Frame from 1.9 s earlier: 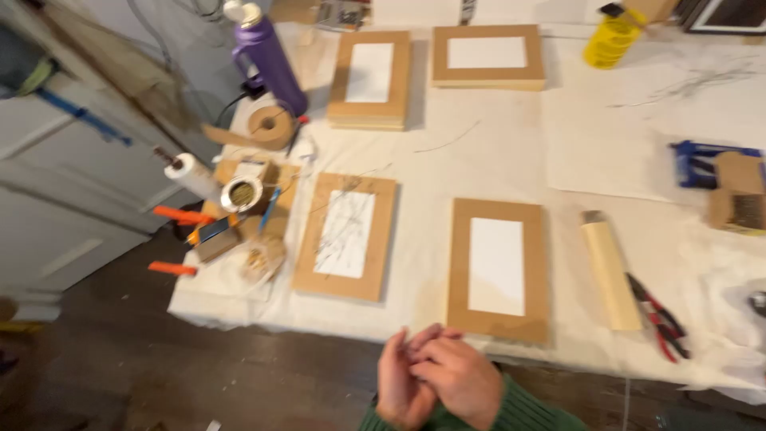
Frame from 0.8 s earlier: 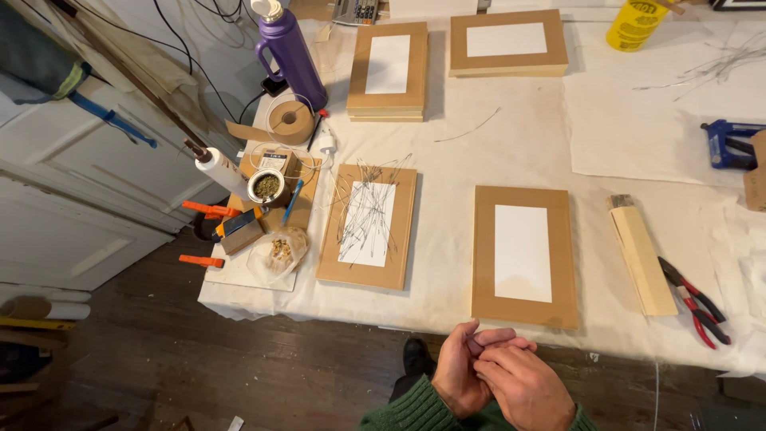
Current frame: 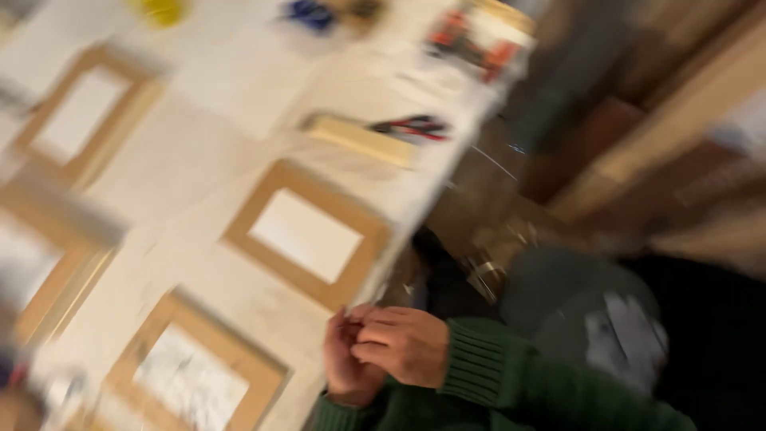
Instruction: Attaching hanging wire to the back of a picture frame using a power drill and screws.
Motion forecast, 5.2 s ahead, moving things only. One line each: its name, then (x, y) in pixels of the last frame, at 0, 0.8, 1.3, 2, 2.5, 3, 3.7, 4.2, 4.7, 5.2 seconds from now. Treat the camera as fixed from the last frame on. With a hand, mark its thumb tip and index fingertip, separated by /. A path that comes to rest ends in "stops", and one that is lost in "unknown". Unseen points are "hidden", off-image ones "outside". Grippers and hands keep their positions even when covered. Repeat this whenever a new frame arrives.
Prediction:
orange and black cordless drill: (469, 46) (469, 46) (408, 92) (420, 96) (402, 66) (438, 69) (475, 71) (459, 78) (428, 115) (439, 138)
small brass screw: hidden hidden hidden hidden hidden hidden hidden hidden (356, 146) (348, 168)
left hand: (341, 310)/(368, 314) (269, 323)/(271, 349) (270, 301)/(281, 322) (305, 109)/(347, 85) (336, 99)/(349, 87) (360, 52)/(362, 48) (358, 55)/(360, 47) (354, 102)/(348, 100) (349, 151)/(327, 146) (347, 175)/(318, 165)
right hand: (374, 361)/(359, 353) (384, 211)/(379, 199) (422, 122)/(438, 100) (433, 142)/(418, 148) (419, 110)/(406, 123) (450, 112)/(436, 119) (479, 111)/(467, 115) (466, 118)/(454, 122) (441, 150)/(429, 153) (453, 167)/(449, 171)

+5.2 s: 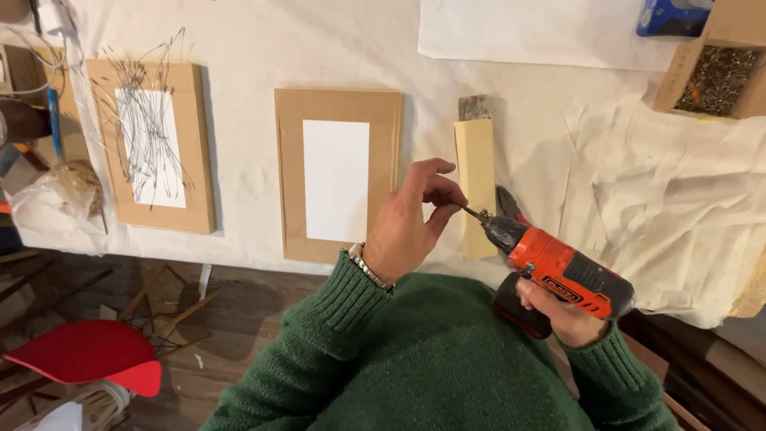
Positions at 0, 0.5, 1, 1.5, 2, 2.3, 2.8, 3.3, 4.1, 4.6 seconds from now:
orange and black cordless drill: (558, 266) (469, 306) (459, 341) (444, 341) (433, 335) (402, 320) (367, 303) (414, 313) (295, 295) (293, 291)
hanging wire with looped ends: hidden hidden hidden outside (230, 34) (254, 77) (301, 164) (318, 184) (336, 204) (337, 193)
small brass screw: (462, 206) (380, 251) (408, 263) (401, 263) (381, 249) (354, 205) (297, 190) (306, 207) (282, 232) (286, 225)
left hand: (453, 204)/(446, 165) (372, 252)/(388, 225) (208, 19)/outside outside (210, 99)/(214, 88) (277, 173)/(286, 168) (271, 192)/(281, 187) (256, 213)/(264, 204) (284, 235)/(271, 206) (286, 228)/(272, 201)
right hand: (527, 286)/(522, 277) (459, 328)/(455, 305) (433, 347)/(446, 327) (419, 344)/(436, 328) (408, 338)/(420, 311) (374, 315)/(386, 294) (341, 298)/(349, 278) (379, 311)/(388, 286) (307, 303)/(310, 268) (307, 298)/(313, 265)

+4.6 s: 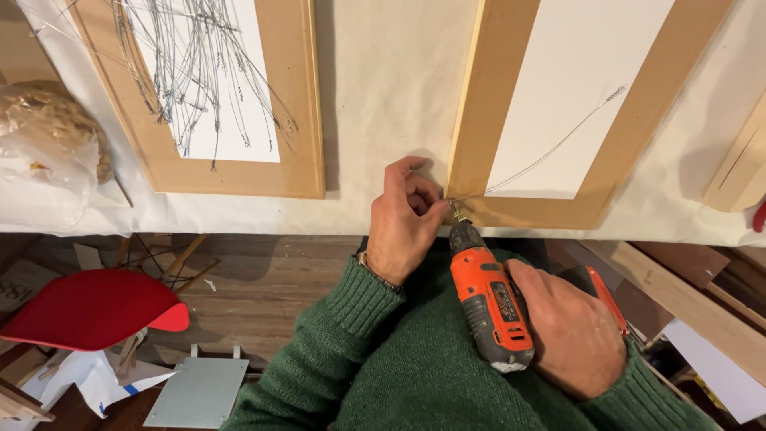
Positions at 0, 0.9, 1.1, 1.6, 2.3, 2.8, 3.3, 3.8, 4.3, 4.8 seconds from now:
hanging wire with looped ends: (551, 152) (540, 133) (534, 121) (541, 134) (545, 128) (544, 124) (544, 144) (542, 169) (545, 159) (546, 159)
left hand: (447, 203)/(420, 161) (446, 200)/(431, 162) (452, 202)/(440, 164) (458, 202)/(440, 169) (449, 204)/(428, 170) (449, 199)/(448, 185) (447, 201)/(450, 185) (446, 204)/(449, 184) (445, 201)/(443, 191) (445, 202)/(446, 192)
right hand: (512, 309)/(516, 264) (506, 303)/(508, 263) (502, 303)/(508, 264) (497, 302)/(503, 266) (501, 306)/(509, 265) (502, 301)/(510, 260) (499, 302)/(506, 263) (502, 303)/(510, 264) (511, 308)/(515, 266) (505, 308)/(511, 263)

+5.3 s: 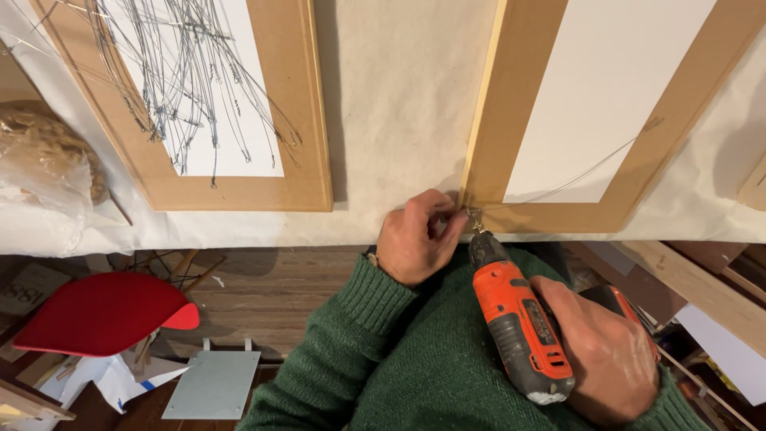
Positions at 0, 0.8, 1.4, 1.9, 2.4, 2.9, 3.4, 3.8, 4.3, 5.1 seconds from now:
orange and black cordless drill: (517, 321) (515, 316) (513, 317) (500, 318) (503, 318) (503, 319) (504, 318) (503, 318) (504, 320) (513, 318)
hanging wire with looped ends: (577, 177) (578, 156) (576, 154) (576, 146) (544, 116) (541, 108) (539, 108) (538, 107) (537, 112) (523, 118)
left hand: (462, 217)/(441, 196) (462, 216)/(438, 195) (461, 216)/(442, 191) (462, 211)/(455, 189) (466, 212)/(451, 204) stops

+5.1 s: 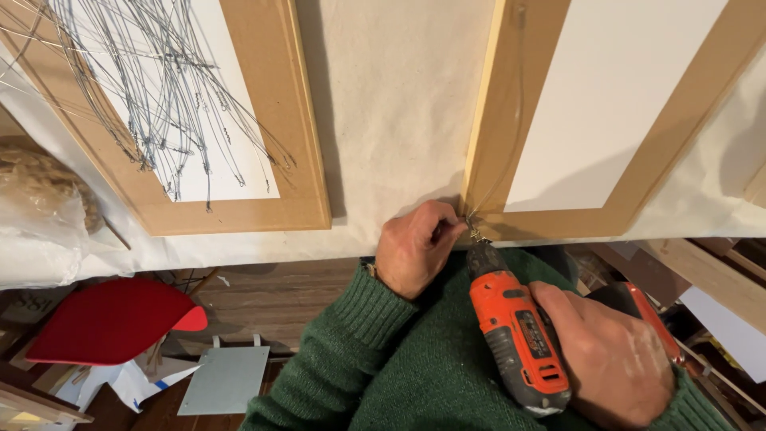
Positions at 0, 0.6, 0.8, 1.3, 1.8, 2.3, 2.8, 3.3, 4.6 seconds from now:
orange and black cordless drill: (515, 330) (530, 327) (535, 327) (554, 324) (552, 321) (555, 320) (556, 318) (562, 318) (555, 313)
hanging wire with looped ends: (518, 126) (523, 142) (533, 141) (562, 137) (593, 134) (599, 144) (602, 159) (599, 162) (586, 189)
left hand: (463, 226)/(449, 217) (473, 231)/(472, 215) (476, 226)/(466, 203) (485, 225)/(473, 208) (486, 229)/(487, 210) (482, 229)/(486, 214) (486, 227)/(486, 214) (487, 226)/(485, 214) (493, 234)/(491, 213)
right hand: (539, 330)/(538, 284) (553, 328)/(551, 282) (553, 324)/(556, 281) (562, 326)/(559, 284) (558, 327)/(560, 284) (563, 326)/(562, 283) (567, 328)/(567, 280) (573, 321)/(568, 273) (562, 321)/(557, 278)

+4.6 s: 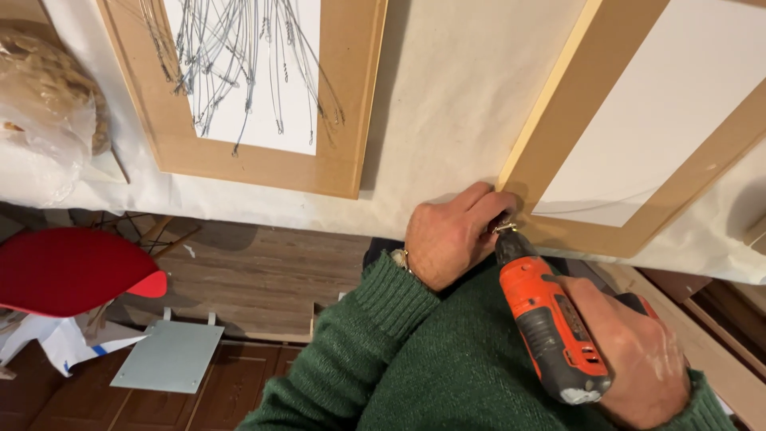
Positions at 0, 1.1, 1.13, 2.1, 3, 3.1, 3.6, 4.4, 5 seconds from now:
orange and black cordless drill: (549, 318) (528, 313) (529, 312) (655, 401) outside outside outside outside outside
hanging wire with looped ends: (598, 206) (594, 228) (592, 227) (582, 223) stops
small brass screw: hidden hidden hidden hidden outside outside (756, 351) outside outside
left hand: (505, 229)/(509, 206) (498, 232)/(505, 189) (496, 231)/(506, 190) (572, 384)/(577, 353) outside outside (762, 356)/(729, 356) outside outside
right hand: (554, 327)/(558, 284) (535, 324)/(550, 294) (534, 326)/(550, 296) (629, 385)/(663, 361) (763, 429)/outside outside outside outside outside

